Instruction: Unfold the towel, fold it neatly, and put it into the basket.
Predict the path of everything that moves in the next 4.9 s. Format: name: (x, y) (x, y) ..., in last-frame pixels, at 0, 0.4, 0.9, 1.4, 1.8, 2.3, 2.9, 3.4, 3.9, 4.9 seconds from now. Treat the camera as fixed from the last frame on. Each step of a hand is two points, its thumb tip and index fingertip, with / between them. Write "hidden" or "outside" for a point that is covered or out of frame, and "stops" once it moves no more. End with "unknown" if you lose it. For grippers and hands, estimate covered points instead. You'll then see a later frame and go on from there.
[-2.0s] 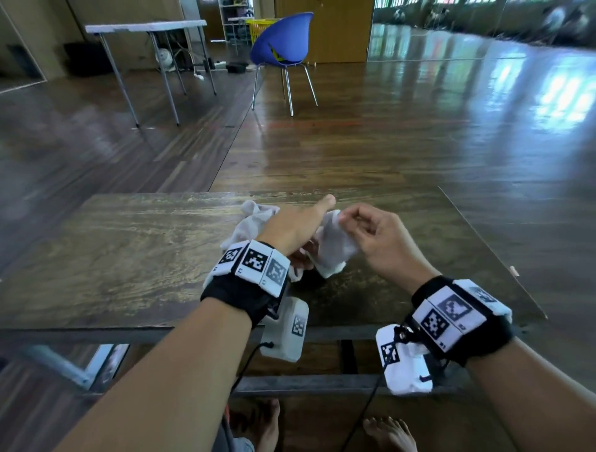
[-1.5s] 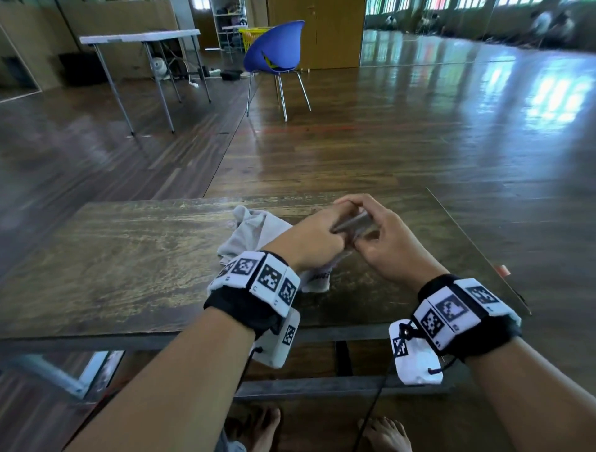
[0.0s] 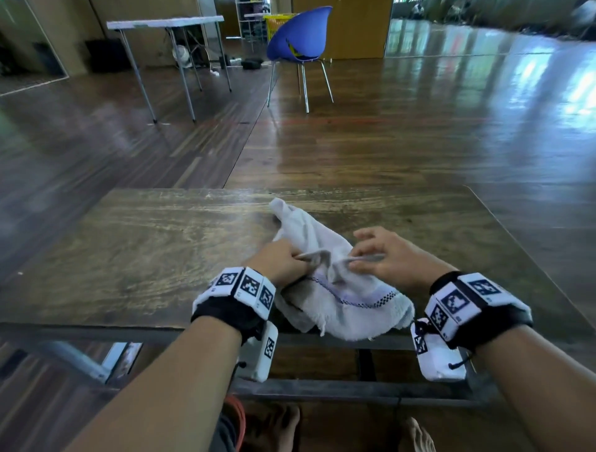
white towel with checkered stripe: (333, 280) (358, 276) (356, 163) (356, 158) (338, 161) (339, 192) (342, 322) (334, 280) (333, 278) (366, 114)
left hand: (316, 264)/(295, 277) (341, 230)/(327, 239) (301, 140)/(304, 149) (312, 126)/(319, 132) (279, 142)/(283, 153) (269, 196)/(266, 206) (232, 304)/(221, 319) (275, 209)/(267, 207) (285, 221)/(281, 218) outside
right hand: (347, 267)/(345, 266) (349, 235)/(354, 244) (410, 143)/(406, 145) (411, 168)/(401, 157) (403, 156)/(390, 147) (429, 194)/(423, 194) (474, 299)/(462, 310) (396, 210)/(401, 214) (385, 221)/(389, 221) outside

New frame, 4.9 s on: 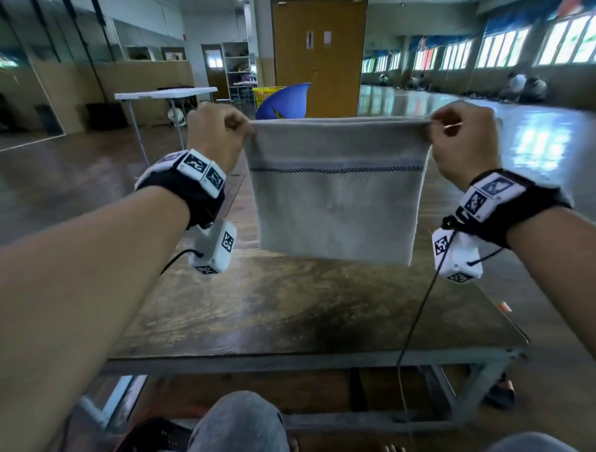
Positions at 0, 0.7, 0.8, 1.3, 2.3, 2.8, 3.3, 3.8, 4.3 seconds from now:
white towel with checkered stripe: (337, 189) (320, 314) (320, 310) (324, 308) (333, 234) (325, 278) (329, 294) (330, 302) (330, 302)
left hand: (248, 124)/(249, 122) (248, 303)/(245, 312) (251, 291)/(248, 299) (258, 280)/(257, 288) (267, 238)/(267, 231) (271, 278)/(259, 288) (297, 292)/(286, 270) (324, 312)/(318, 285) (310, 313)/(295, 281)
right hand: (434, 121)/(429, 121) (384, 301)/(385, 304) (381, 286)/(381, 290) (382, 289)/(383, 292) (398, 231)/(396, 225) (384, 287)/(385, 287) (362, 284)/(364, 285) (321, 314)/(317, 291) (360, 308)/(368, 283)

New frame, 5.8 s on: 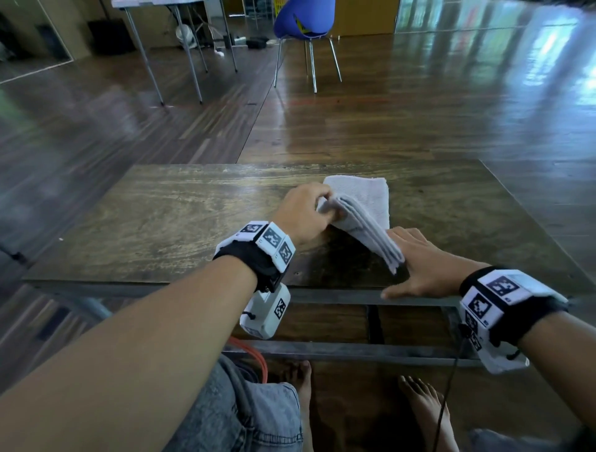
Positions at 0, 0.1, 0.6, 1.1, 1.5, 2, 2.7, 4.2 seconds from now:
white towel with checkered stripe: (361, 212) (361, 212) (356, 243) (360, 237) (358, 239) (358, 242) (353, 240) outside
left hand: (342, 211)/(333, 209) (339, 201)/(330, 203) (331, 217)/(319, 230) (335, 207)/(325, 216) (329, 219)/(316, 210) (357, 230)/(349, 219) (342, 230)/(319, 209) outside
right hand: (380, 293)/(368, 243) (376, 265)/(378, 247) (385, 233)/(385, 240) (382, 218)/(383, 227) (379, 222)/(371, 204) (358, 229)/(355, 214) (360, 241)/(375, 212) (121, 425)/(138, 366)

